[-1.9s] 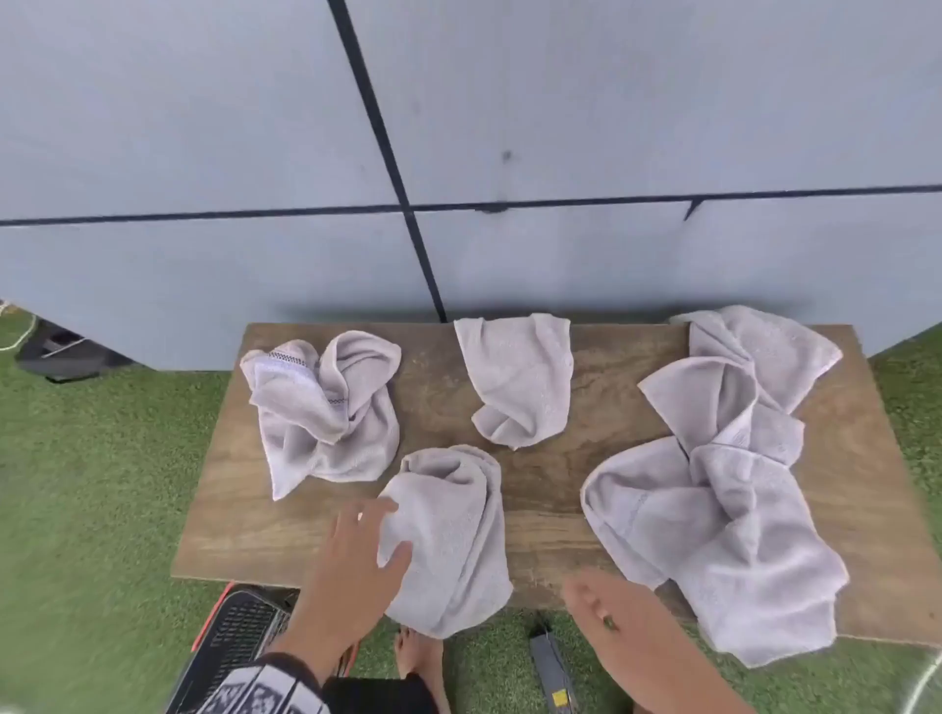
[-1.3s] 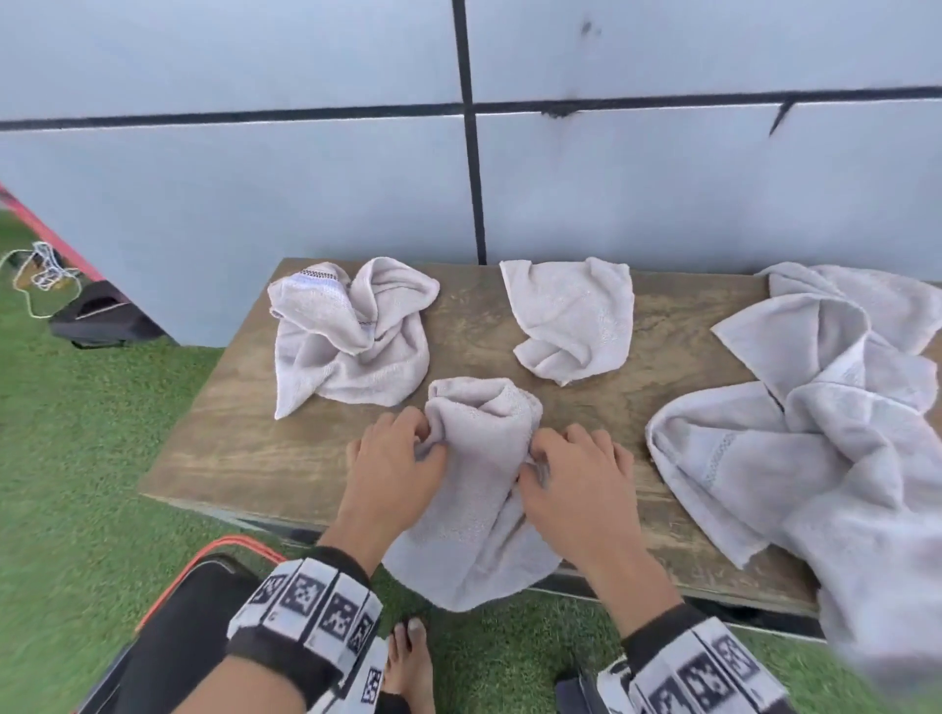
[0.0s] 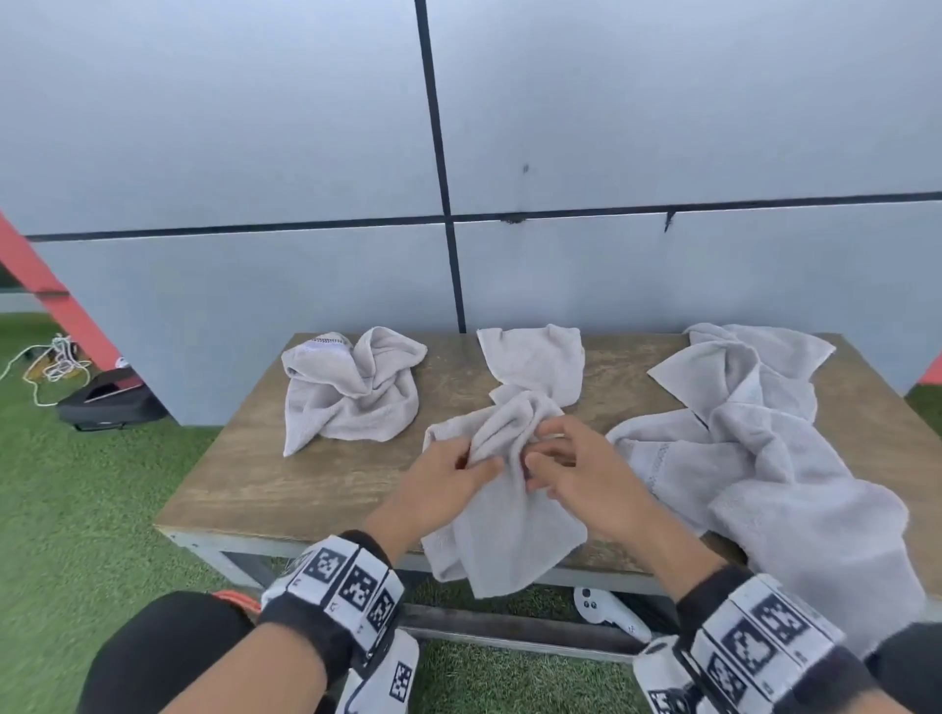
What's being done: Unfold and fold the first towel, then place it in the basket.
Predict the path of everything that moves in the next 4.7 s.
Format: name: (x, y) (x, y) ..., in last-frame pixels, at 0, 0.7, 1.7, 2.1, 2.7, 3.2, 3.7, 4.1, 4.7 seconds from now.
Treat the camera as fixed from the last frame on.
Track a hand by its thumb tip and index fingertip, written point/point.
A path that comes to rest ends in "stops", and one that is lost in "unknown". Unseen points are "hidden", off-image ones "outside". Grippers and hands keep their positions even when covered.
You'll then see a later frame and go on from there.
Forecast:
light grey towel with checkered stripe: (500, 493) (503, 493) (570, 477) (562, 474) (584, 473) (580, 464) (564, 440) (515, 477) (522, 461)
left hand: (499, 461)/(478, 477) (496, 453)/(558, 424) (556, 412)/(558, 415) (548, 408)/(528, 432) (558, 419)/(563, 428) (530, 420)/(517, 431) (485, 389)/(492, 379) (524, 409)/(537, 400) (517, 395)/(510, 407)
right hand: (527, 456)/(528, 436) (523, 456)/(524, 451) (586, 442)/(590, 415) (600, 411)/(589, 406) (648, 410)/(650, 386) (652, 389)/(645, 389) (627, 382)/(618, 374) (549, 422)/(546, 404) (568, 423)/(574, 388)

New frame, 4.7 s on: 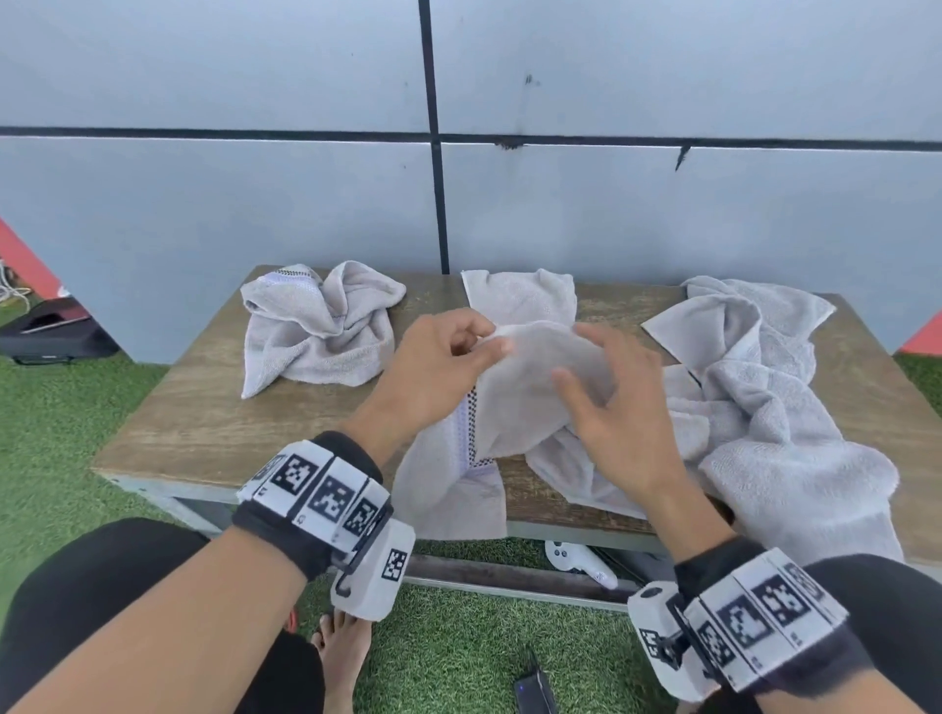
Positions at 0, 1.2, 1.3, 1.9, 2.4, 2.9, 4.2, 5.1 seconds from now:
light grey towel with checkered stripe: (508, 412) (535, 439) (541, 435) (558, 422) (543, 422) (530, 453) (385, 144) (364, 165)
left hand: (507, 339)/(497, 352) (557, 395)/(548, 407) (550, 393)/(540, 404) (391, 359)/(376, 377) (416, 338)/(414, 347) (520, 443)/(515, 437) (232, 45)/(245, 48) (203, 113)/(200, 119)
right hand: (561, 373)/(570, 334) (562, 362)/(557, 367) (581, 356)/(577, 366) (677, 333)/(676, 360) (690, 355)/(693, 370) (555, 464)/(566, 468) (493, 57)/(490, 65) (499, 103)/(501, 118)

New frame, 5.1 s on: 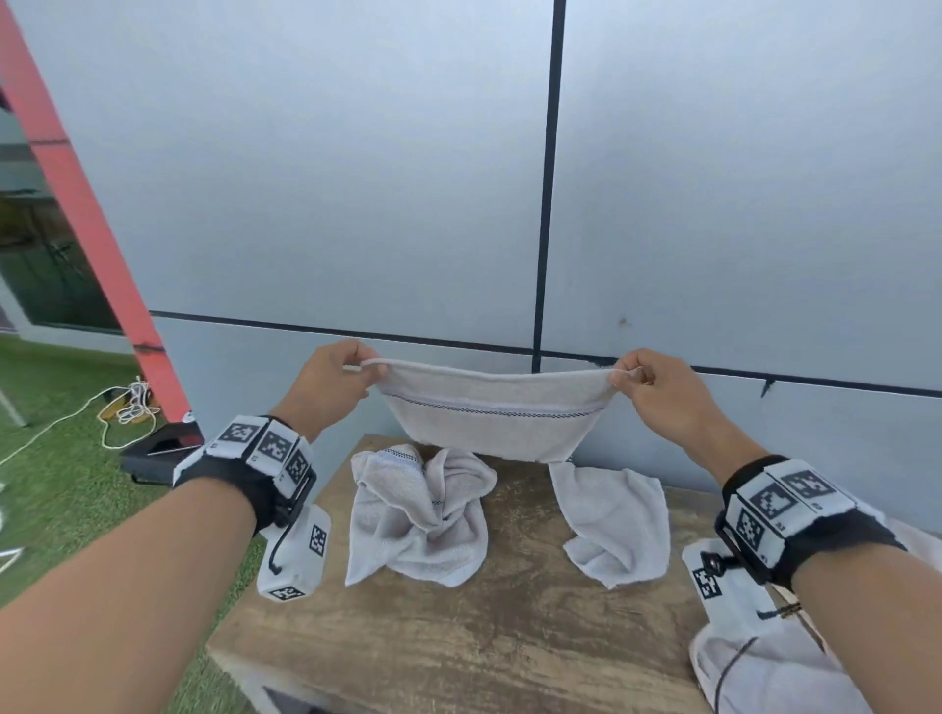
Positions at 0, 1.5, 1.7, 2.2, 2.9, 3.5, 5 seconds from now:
light grey towel with checkered stripe: (497, 412) (517, 655) (508, 608) (504, 611) (509, 620) (506, 621) (518, 663)
left hand: (381, 367)/(379, 373) (414, 523)/(400, 540) (420, 471)/(409, 487) (435, 491)/(436, 495) (438, 512)/(434, 518) (442, 527)/(438, 536) (404, 605)/(395, 628)
right hand: (614, 373)/(615, 383) (649, 558)/(655, 573) (622, 503)/(629, 517) (582, 507)/(586, 512) (589, 548)/(598, 561) (595, 529)/(597, 534) (641, 599)/(647, 598)

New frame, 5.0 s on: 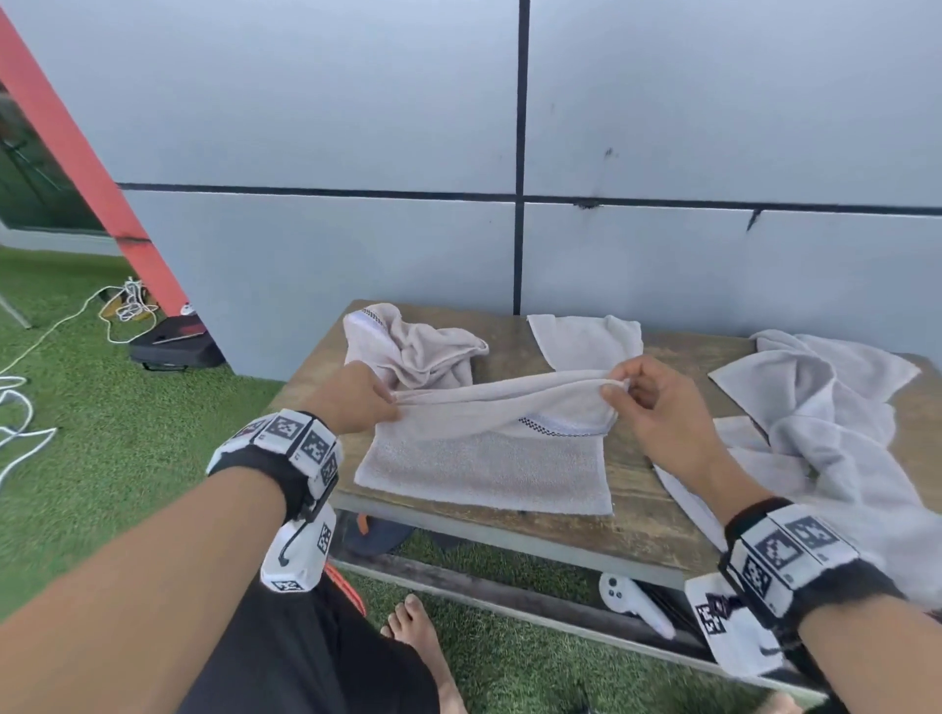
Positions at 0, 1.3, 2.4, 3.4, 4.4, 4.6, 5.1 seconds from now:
light grey towel with checkered stripe: (493, 445) (532, 479) (542, 480) (534, 484) (545, 494) (542, 495) (540, 457)
left hand: (393, 413)/(384, 423) (568, 448)/(567, 441) (566, 439)/(571, 426) (571, 448)/(557, 437) (562, 419)/(554, 410) (556, 412)/(554, 401) (505, 403)/(501, 414)
right hand: (603, 389)/(608, 387) (581, 444)/(573, 443) (586, 447)/(579, 452) (608, 440)/(615, 447) (581, 379)/(586, 384) (572, 375)/(578, 381) (606, 328)/(609, 338)

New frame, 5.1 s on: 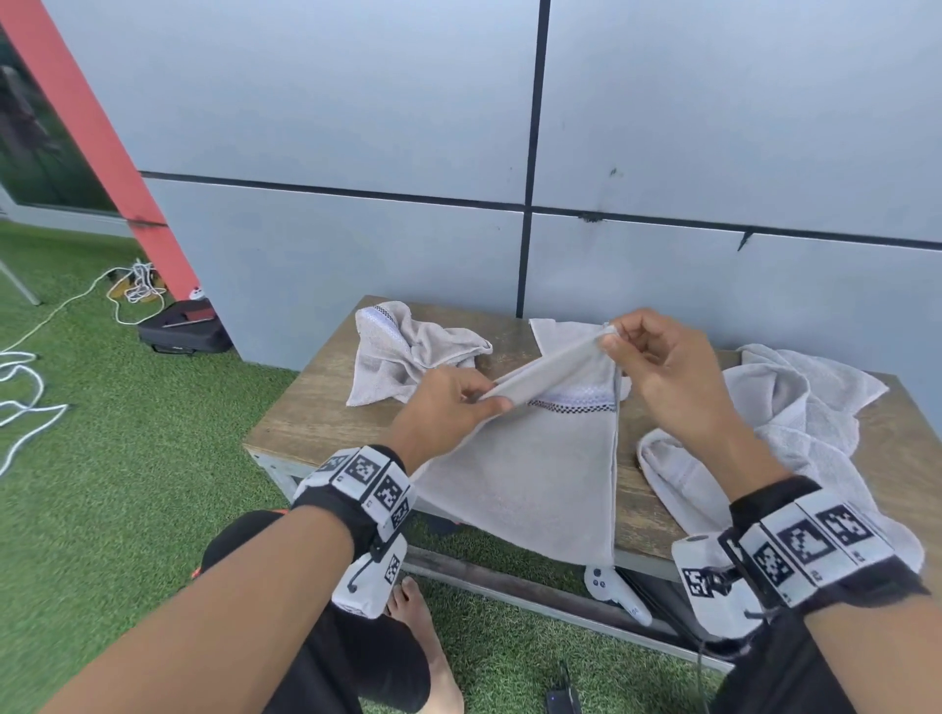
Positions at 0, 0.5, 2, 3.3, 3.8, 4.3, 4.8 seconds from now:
light grey towel with checkered stripe: (537, 449) (578, 411) (565, 303) (538, 460) (533, 464) (538, 451) (526, 456)
left hand: (508, 400)/(504, 410) (449, 376)/(442, 375) (429, 222)/(437, 220) (437, 409)/(436, 413) (442, 416)/(438, 416) (433, 403)/(436, 397) (415, 479)/(417, 454)
right hand: (601, 339)/(604, 348) (691, 269)/(689, 279) (748, 193)/(748, 198) (627, 406)/(634, 417) (615, 415)/(623, 422) (631, 401)/(627, 393) (651, 499)/(645, 484)

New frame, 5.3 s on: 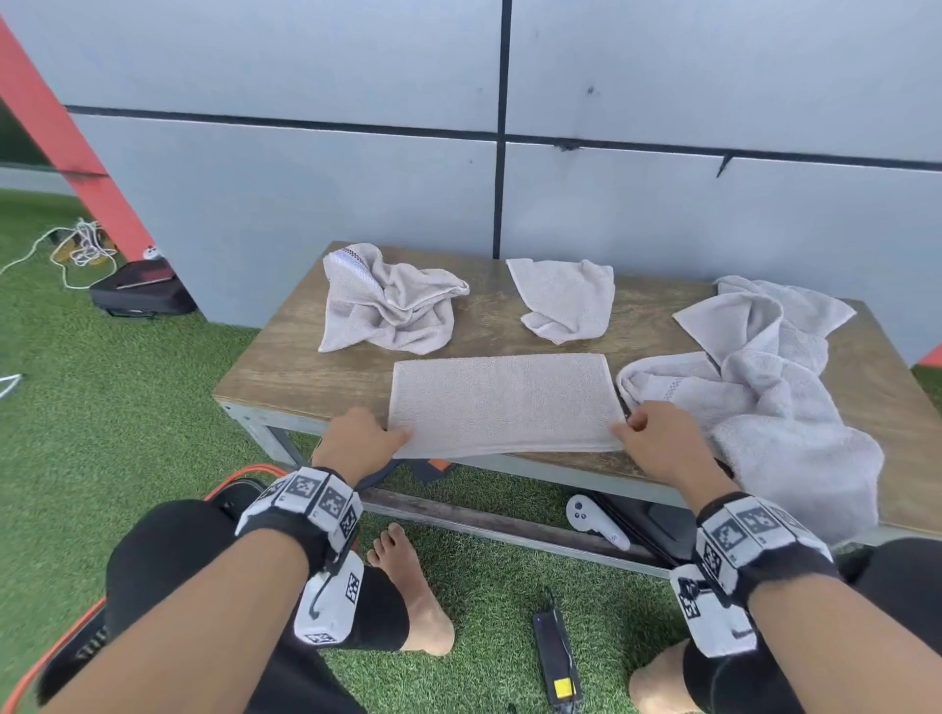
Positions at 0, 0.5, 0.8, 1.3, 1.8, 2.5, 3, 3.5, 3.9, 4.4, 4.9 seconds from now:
light grey towel with checkered stripe: (505, 405) (507, 411) (505, 413) (506, 411) (505, 412) (504, 412) (513, 409) (510, 393) (518, 389) (529, 385) (529, 376)
left hand: (411, 430)/(379, 452) (397, 434)/(381, 443) (393, 445)/(382, 438) (499, 397)/(493, 367) (468, 397)/(460, 363) (447, 395)/(433, 361) (449, 395)/(435, 360) (487, 399)/(438, 386) (478, 406)/(452, 424) (472, 412)/(491, 397) (488, 368)/(493, 375)
right hand: (615, 424)/(634, 441) (629, 429)/(648, 440) (633, 439)/(642, 425) (509, 402)/(507, 369) (537, 387)/(548, 353) (555, 394)/(594, 361) (571, 394)/(581, 390) (521, 317)/(520, 296) (549, 447)/(529, 404) (553, 474)/(528, 431) (573, 373)/(566, 388)

